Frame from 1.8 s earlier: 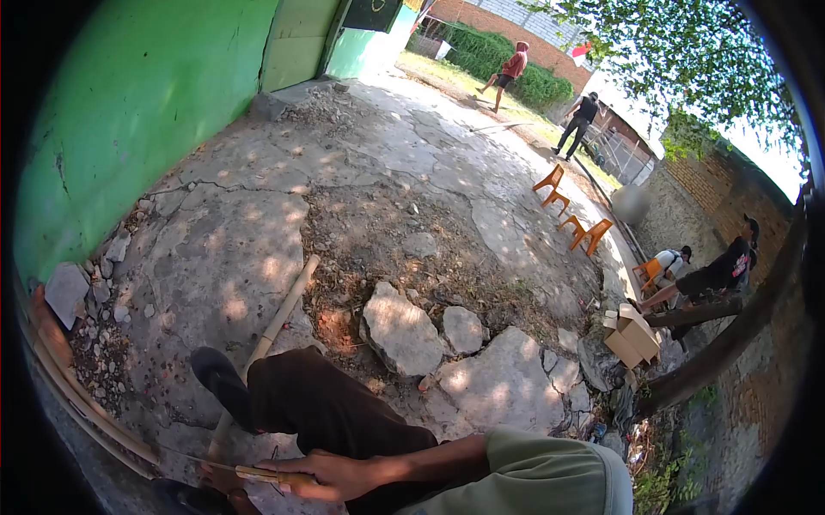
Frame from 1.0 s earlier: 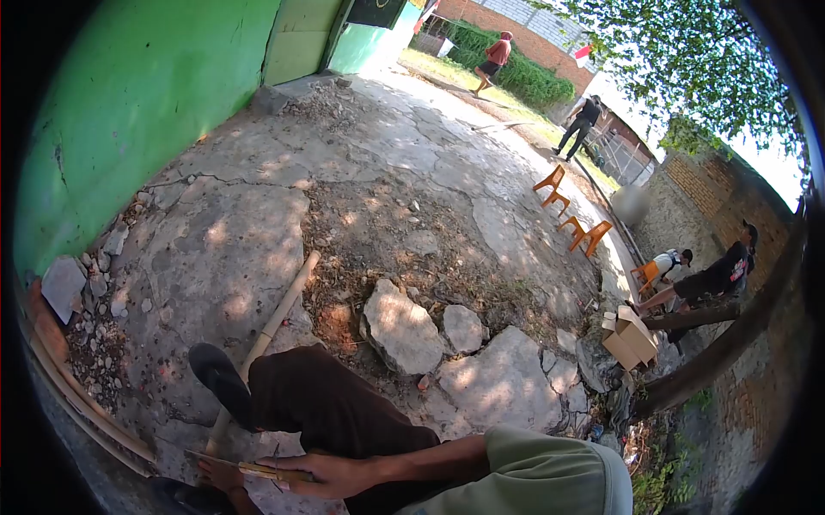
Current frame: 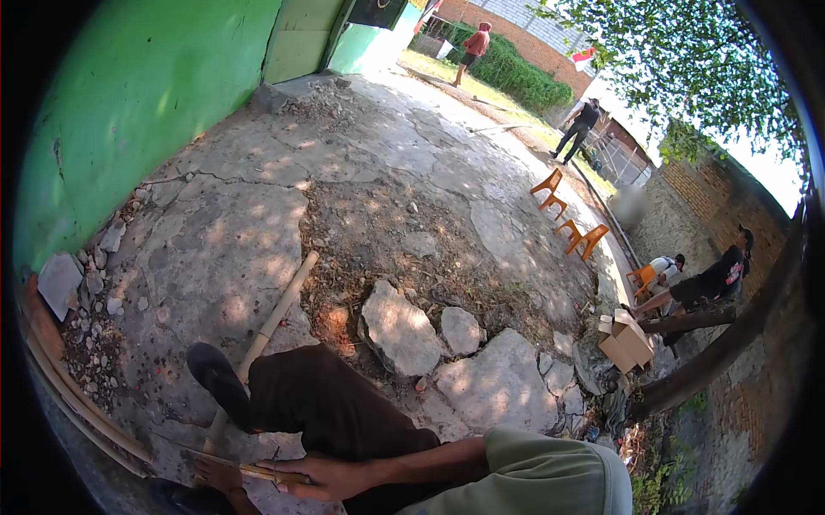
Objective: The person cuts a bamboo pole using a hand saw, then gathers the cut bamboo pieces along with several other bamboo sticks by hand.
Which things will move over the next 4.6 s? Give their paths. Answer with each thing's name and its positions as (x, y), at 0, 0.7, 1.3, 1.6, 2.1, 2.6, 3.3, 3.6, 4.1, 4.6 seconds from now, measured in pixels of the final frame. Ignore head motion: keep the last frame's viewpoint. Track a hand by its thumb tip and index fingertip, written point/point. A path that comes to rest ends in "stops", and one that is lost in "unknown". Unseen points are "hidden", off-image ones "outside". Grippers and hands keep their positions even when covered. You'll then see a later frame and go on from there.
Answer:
right hand: (286, 488)/(253, 456) (286, 496)/(252, 467) (289, 497)/(254, 469) (290, 496)/(255, 471) (287, 498)/(261, 478) stops

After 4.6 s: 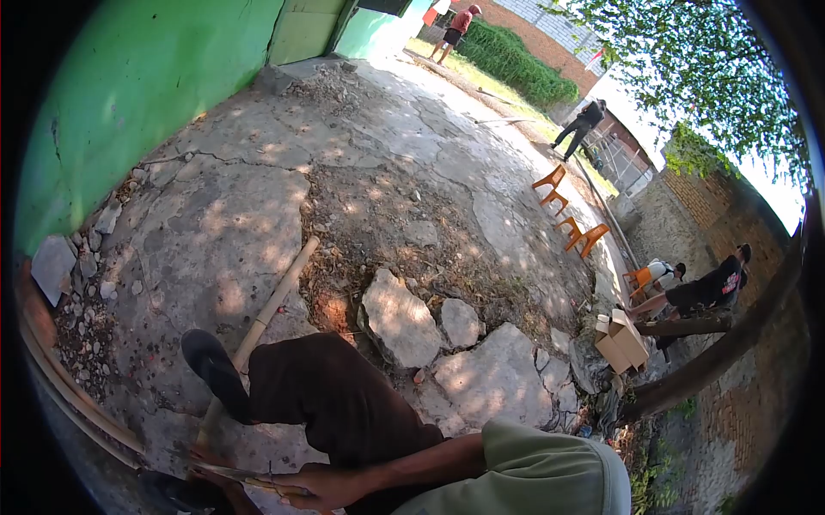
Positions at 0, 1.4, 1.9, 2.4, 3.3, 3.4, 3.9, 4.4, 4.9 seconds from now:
hand saw with yellow handle: (237, 476) (235, 474) (238, 474) (235, 474) (236, 473) (237, 472) (238, 473) (238, 470) (194, 443)
right hand: (292, 500)/(259, 474) (291, 499)/(263, 479) (290, 496)/(258, 471) (291, 497)/(258, 474) (292, 497)/(258, 471) (291, 497)/(258, 471) (291, 497)/(260, 473) (286, 490)/(261, 465) (228, 459)/(218, 440)

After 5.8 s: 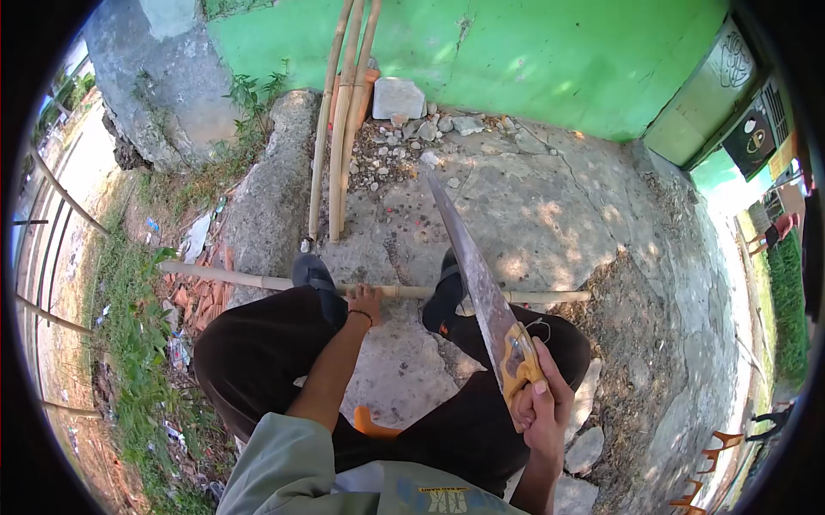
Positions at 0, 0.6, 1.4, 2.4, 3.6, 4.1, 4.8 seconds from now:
hand saw with yellow handle: (490, 303) (516, 326) (464, 308) (448, 312) (421, 305) (418, 292) (409, 298)
long bamboo pole: (374, 291) (366, 291) (377, 275) (376, 281) (373, 283) (380, 283) (370, 284)
left hand: (379, 315)/(377, 283) (384, 297)/(379, 283) (366, 286)/(366, 268) (365, 291)/(364, 274) (369, 289)/(363, 272) (380, 288)/(370, 281) (379, 288)/(370, 281)
right hand: (535, 376)/(532, 341) (565, 406)/(559, 369) (483, 363)/(491, 331) (461, 359)/(469, 331) (420, 326)/(432, 300) (431, 329)/(436, 315) (414, 329)/(417, 335)

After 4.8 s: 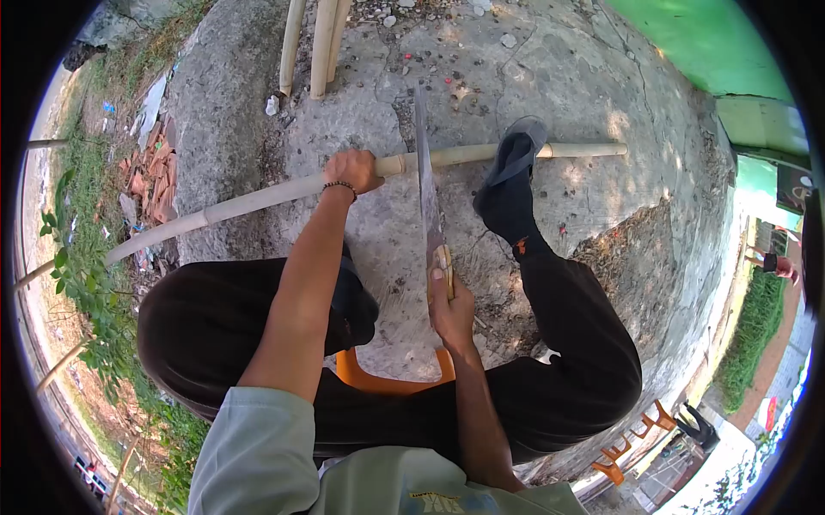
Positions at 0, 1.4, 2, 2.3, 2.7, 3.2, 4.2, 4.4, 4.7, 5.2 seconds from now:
hand saw with yellow handle: (431, 212) (421, 222) (466, 250) (482, 232) (431, 197) (418, 165) (408, 171) (411, 173) (434, 255) (392, 145)
left hand: (381, 177)/(368, 163) (377, 167)/(366, 162) (378, 172)/(365, 161) (377, 182)/(366, 183) (381, 177)/(366, 165) (385, 172)/(376, 156) (387, 174)/(372, 168) stops
right hand: (434, 270)/(432, 270) (443, 286)/(442, 303) (504, 349)/(485, 373) (501, 320)/(482, 346) (456, 255)/(442, 262) (440, 208)/(429, 213) (428, 211)/(422, 219) (433, 207)/(428, 219) (471, 323)/(464, 324) (432, 198)/(420, 204)

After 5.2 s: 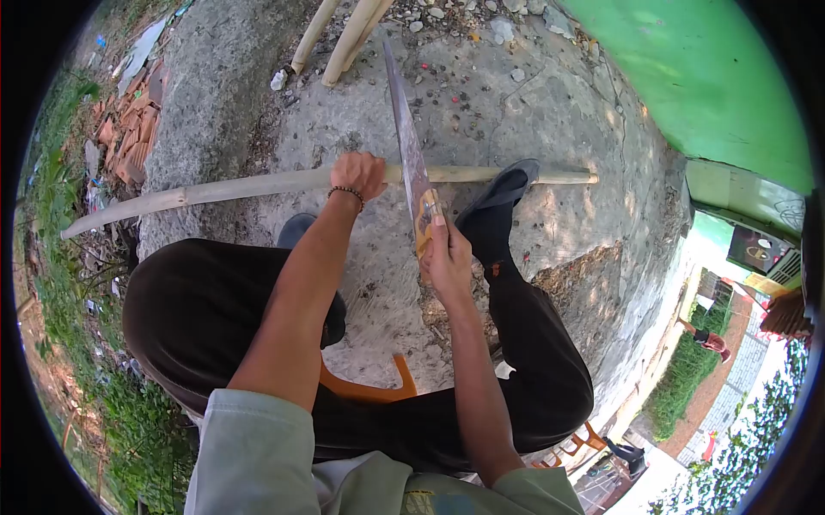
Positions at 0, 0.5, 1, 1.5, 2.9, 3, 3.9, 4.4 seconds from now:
hand saw with yellow handle: (412, 157) (411, 153) (410, 169) (439, 289) (466, 238) (463, 238) (411, 183) (412, 206)
left hand: (382, 177)/(371, 168) (381, 178)/(371, 172) (381, 180)/(371, 173) (381, 177)/(372, 169) (372, 165)/(377, 156) (372, 164)/(377, 156) (368, 164)/(371, 157) (378, 166)/(372, 164)
right hand: (443, 217)/(425, 220) (433, 192)/(416, 201) (426, 206)/(415, 218) (484, 364)/(467, 373) (479, 310)/(479, 285) (476, 311)/(476, 285) (423, 234)/(419, 225) (426, 267)/(429, 252)

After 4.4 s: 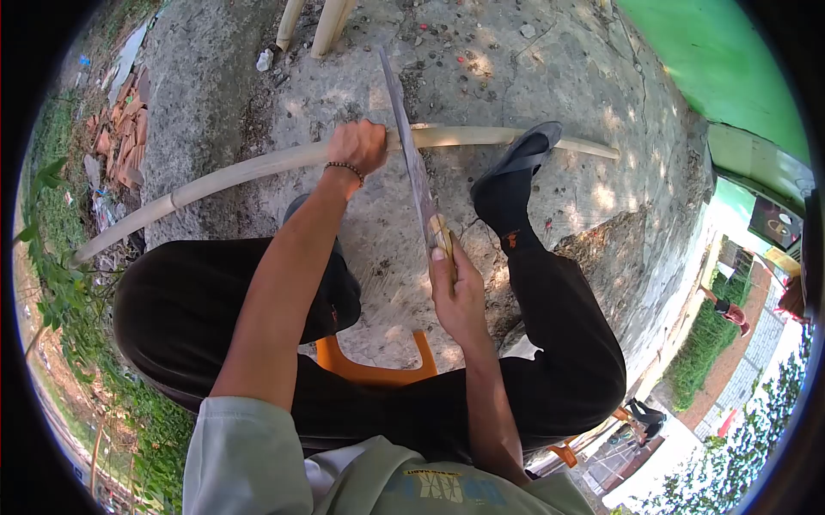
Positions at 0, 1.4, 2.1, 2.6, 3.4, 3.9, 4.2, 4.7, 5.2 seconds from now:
hand saw with yellow handle: (418, 180) (420, 207) (421, 194) (423, 209) (413, 181) (422, 211) (415, 199) (420, 223) (411, 160)
long bamboo pole: (353, 144) (351, 149) (356, 158) (355, 155) (341, 157) (337, 157) (338, 155) (341, 149) (333, 147)
left hand: (380, 137)/(374, 135) (379, 138)/(375, 142) (379, 153)/(375, 149) (383, 143)/(377, 137) (354, 148)/(350, 146) (357, 152)/(351, 153) (355, 147)/(350, 145) (363, 152)/(350, 144) (363, 152)/(350, 144)
right hand: (437, 249)/(440, 230) (441, 277)/(437, 265) (440, 269)/(437, 257) (440, 268)/(441, 254) (435, 262)/(429, 256) (439, 283)/(432, 280) (431, 268)/(429, 256) (436, 295)/(437, 277) (427, 223)/(422, 218)

